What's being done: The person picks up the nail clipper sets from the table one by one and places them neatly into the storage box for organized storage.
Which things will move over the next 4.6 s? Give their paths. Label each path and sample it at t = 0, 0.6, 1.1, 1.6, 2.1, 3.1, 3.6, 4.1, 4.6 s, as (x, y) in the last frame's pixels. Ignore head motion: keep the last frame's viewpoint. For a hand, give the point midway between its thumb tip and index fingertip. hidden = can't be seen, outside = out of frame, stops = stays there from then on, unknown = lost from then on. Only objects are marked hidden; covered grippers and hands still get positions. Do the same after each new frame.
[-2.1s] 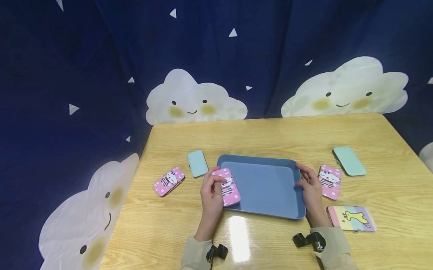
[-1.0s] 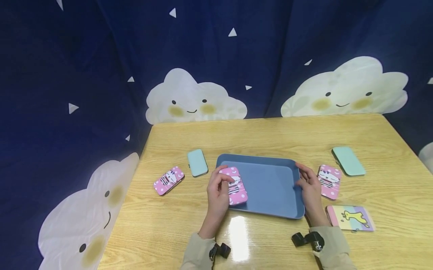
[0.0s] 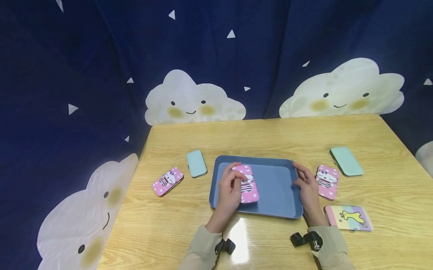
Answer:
pink polka-dot cartoon nail clipper case: (246, 184) (249, 184) (252, 185) (265, 184) (273, 189) (275, 190) (275, 186) stops
left hand: (243, 179) (247, 179) (250, 180) (267, 178) (275, 184) (281, 194) (280, 188) (278, 187) (276, 186)

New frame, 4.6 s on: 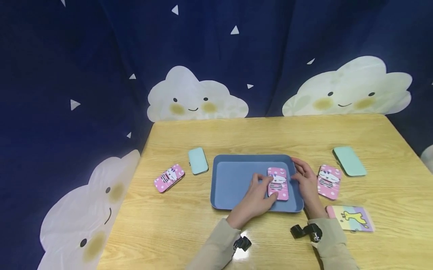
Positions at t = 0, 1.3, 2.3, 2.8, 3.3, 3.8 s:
left hand: (277, 185) (260, 183) (227, 168) (213, 164) (206, 163) (207, 158)

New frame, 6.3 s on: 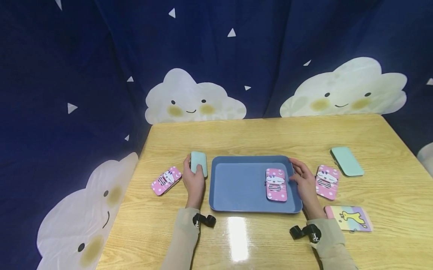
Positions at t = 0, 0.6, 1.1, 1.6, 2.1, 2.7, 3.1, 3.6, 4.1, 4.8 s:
mint green nail clipper case: (199, 164) (200, 165) (198, 164) (202, 164) (204, 165) (217, 167) (222, 168) (225, 171) (231, 172) (240, 176)
left hand: (196, 160) (198, 160) (195, 161) (199, 160) (202, 161) (215, 160) (222, 161) (225, 163) (232, 165) (243, 171)

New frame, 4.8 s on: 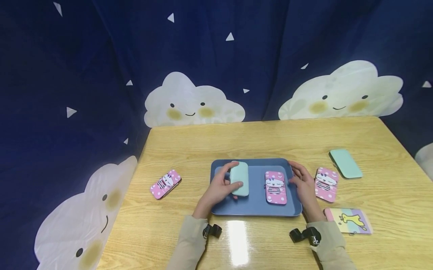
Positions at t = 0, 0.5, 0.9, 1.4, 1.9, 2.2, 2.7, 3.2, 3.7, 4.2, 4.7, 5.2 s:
mint green nail clipper case: (239, 178) (244, 181) (249, 183) (252, 183) (254, 184) stops
left hand: (242, 173) (246, 178) (250, 181) (250, 186) (252, 187) (253, 187) (252, 188) (253, 189) (253, 189) (253, 190) (253, 189) (250, 183)

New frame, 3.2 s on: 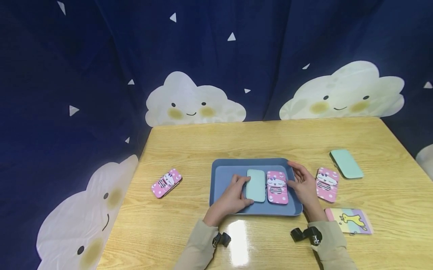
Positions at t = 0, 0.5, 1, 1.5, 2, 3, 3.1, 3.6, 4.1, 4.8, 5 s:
left hand: (253, 189) (254, 189) (254, 189) (254, 188) (250, 182) (234, 177) (232, 176) (221, 177) (217, 178) (209, 178) (204, 178)

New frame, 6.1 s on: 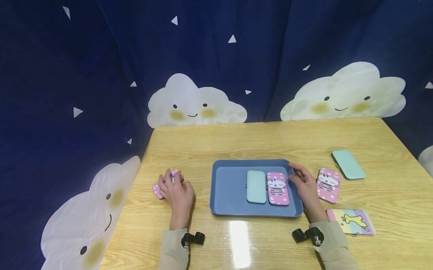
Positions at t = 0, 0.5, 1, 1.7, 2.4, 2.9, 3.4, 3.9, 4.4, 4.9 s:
pink polka-dot cartoon nail clipper case: (168, 184) (169, 184) (169, 184) (171, 183) (182, 185) (181, 185) (185, 186) (187, 185) (192, 186) (196, 186)

